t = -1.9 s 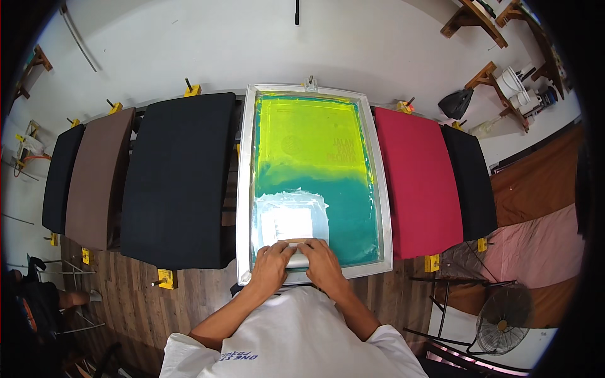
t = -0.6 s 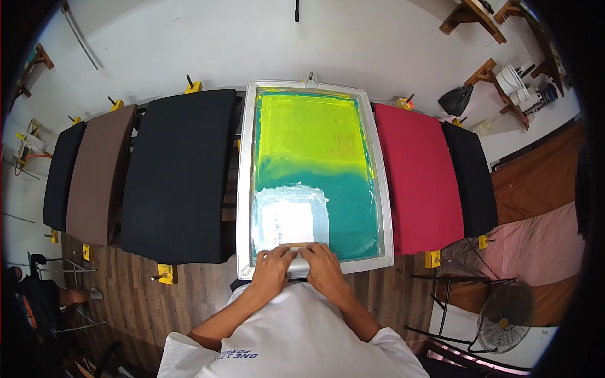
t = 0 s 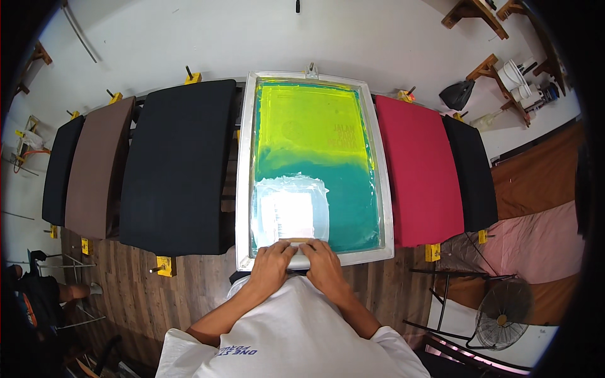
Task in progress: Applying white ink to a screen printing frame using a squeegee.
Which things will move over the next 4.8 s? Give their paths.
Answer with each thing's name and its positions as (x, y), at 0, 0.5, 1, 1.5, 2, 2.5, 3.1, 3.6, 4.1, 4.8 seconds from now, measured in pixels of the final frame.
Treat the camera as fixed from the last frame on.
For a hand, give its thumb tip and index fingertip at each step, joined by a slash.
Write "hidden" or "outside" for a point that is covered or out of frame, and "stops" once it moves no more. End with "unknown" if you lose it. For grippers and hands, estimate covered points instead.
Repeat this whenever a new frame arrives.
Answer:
metal-handled squeegee: (299, 255) (297, 237) (295, 209) (297, 242) (298, 256) (295, 211) (284, 197) (281, 246) (299, 216) (296, 206)
left hand: (283, 268)/(294, 248) (278, 245)/(291, 229) (278, 214)/(288, 203) (281, 249)/(290, 237) (281, 264)/(291, 246) (279, 216)/(288, 206) (266, 207)/(276, 196) (264, 253)/(273, 240) (281, 222)/(293, 211) (279, 210)/(289, 200)
right hand: (312, 261)/(304, 247) (312, 243)/(301, 227) (308, 215)/(299, 201) (312, 247)/(302, 234) (312, 261)/(302, 244) (308, 218)/(300, 205) (297, 206)/(290, 197) (294, 248)/(287, 238) (311, 223)/(303, 210) (309, 210)/(301, 199)

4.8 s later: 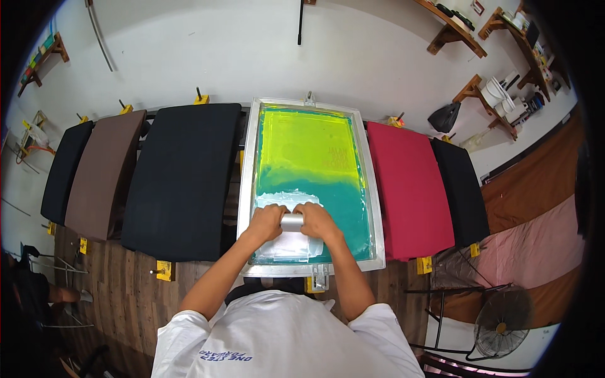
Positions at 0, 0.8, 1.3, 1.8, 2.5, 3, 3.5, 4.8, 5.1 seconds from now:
metal-handled squeegee: (292, 221) (294, 214) (295, 249) (299, 258) (298, 258) (292, 250) stops
left hand: (276, 224)/(285, 215) (278, 217)/(285, 211) (282, 251)/(287, 242) (281, 266)/(288, 251) (281, 266)/(287, 252) (276, 260)/(283, 245) stops
right hand: (304, 225)/(297, 215) (304, 218)/(295, 208) (307, 257)/(298, 240) (317, 274)/(324, 254) (326, 283)/(327, 291) (318, 277)/(323, 286) (318, 275)/(319, 282) (318, 281)/(320, 292) (318, 283)/(320, 294)

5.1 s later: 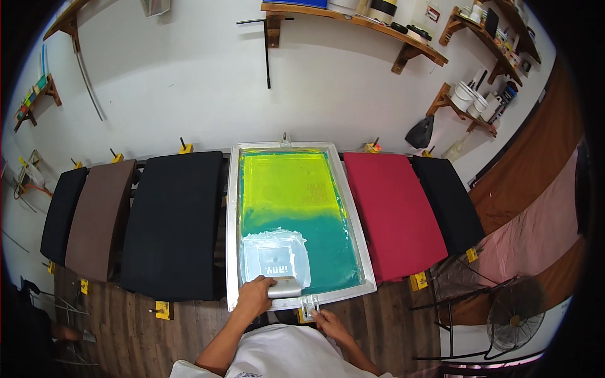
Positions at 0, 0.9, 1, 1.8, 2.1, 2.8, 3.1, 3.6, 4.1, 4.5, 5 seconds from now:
metal-handled squeegee: (282, 287) (275, 263) (276, 273) (280, 295) (277, 269) (278, 290) (277, 269) (278, 280) (277, 272) (278, 276) (282, 298)
left hand: (267, 299)/(274, 284) (263, 270)/(270, 260) (264, 278)/(272, 266) (266, 298)/(276, 283) (263, 276)/(273, 262) (262, 299)/(274, 283) (263, 278)/(274, 265) (263, 286)/(274, 272) (262, 278)/(272, 266) (264, 281)/(273, 274) (267, 303)/(279, 287)
right hand: (313, 313)/(316, 323) (288, 269)/(281, 261) (289, 276)/(281, 266) (294, 295)/(284, 283) (289, 274)/(282, 263) (291, 298)/(282, 283) (292, 276)/(282, 266) (292, 283)/(282, 272) (289, 277)/(281, 265) (291, 279)/(286, 273) (295, 302)/(286, 289)

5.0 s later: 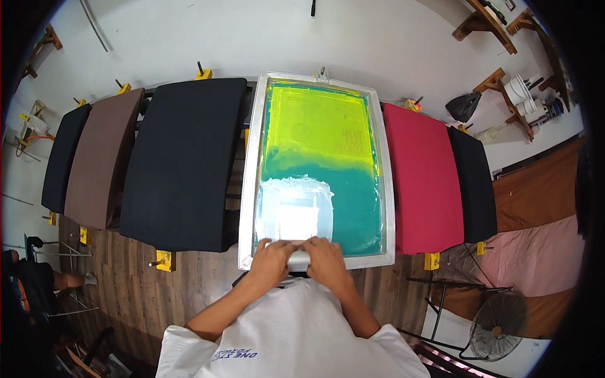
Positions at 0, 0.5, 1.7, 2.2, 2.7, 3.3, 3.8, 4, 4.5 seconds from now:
metal-handled squeegee: (299, 256) (298, 237) (296, 238) (298, 221) (299, 209) (302, 255) (305, 198) (303, 211) (302, 247)
left hand: (282, 260)/(297, 244) (281, 245)/(295, 229) (279, 250)/(293, 231) (280, 235)/(295, 215) (282, 217)/(292, 206) (285, 258)/(296, 244) (286, 205)/(295, 195) (286, 213)/(295, 203) (286, 250)/(294, 240)
right hand: (312, 262)/(304, 246) (312, 249)/(304, 229) (309, 246)/(301, 231) (313, 234)/(304, 216) (311, 217)/(304, 206) (313, 261)/(304, 243) (316, 204)/(307, 193) (314, 214)/(307, 200) (315, 252)/(306, 237)

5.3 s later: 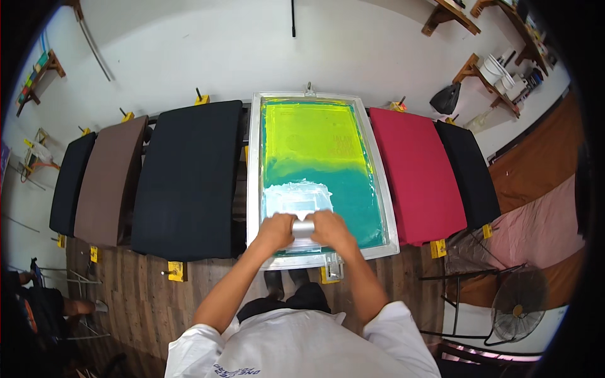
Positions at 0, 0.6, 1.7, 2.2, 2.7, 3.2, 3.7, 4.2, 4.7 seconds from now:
metal-handled squeegee: (302, 228) (307, 247) (298, 221) (302, 207) (302, 201) (305, 225) (305, 225) (295, 232) (303, 227)
left hand: (288, 235)/(296, 226) (290, 250)/(299, 237) (285, 227)/(294, 215) (288, 214)/(295, 206) (286, 208)/(295, 199) (289, 229)/(297, 221) (289, 230)/(296, 222) (279, 239)/(295, 222) (294, 234)/(300, 219)
right hand: (314, 232)/(307, 225) (317, 249)/(309, 236) (312, 225)/(304, 214) (315, 212)/(306, 202) (316, 209)/(306, 198) (318, 231)/(308, 220) (317, 232)/(310, 222) (307, 236)/(303, 226) (318, 240)/(309, 222)

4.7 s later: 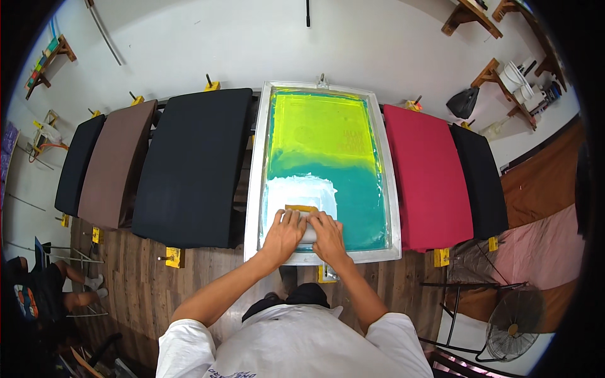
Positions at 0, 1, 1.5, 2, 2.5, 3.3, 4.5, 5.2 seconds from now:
metal-handled squeegee: (303, 223) (302, 233) (302, 230) (305, 214) (307, 219) (309, 229) (310, 216) (311, 212)
left hand: (294, 229)/(302, 215) (283, 240)/(292, 226) (285, 230)/(299, 220) (289, 216)/(299, 207) (291, 224)/(298, 215) (291, 235)/(297, 227) (292, 220)/(301, 210) (294, 214)/(302, 206)
right hand: (318, 238)/(310, 219) (320, 231)/(306, 225) (316, 235)/(309, 221) (320, 218)/(311, 206) (321, 224)/(311, 213) (321, 236)/(313, 226) (322, 222)/(312, 210) (321, 216)/(313, 204)

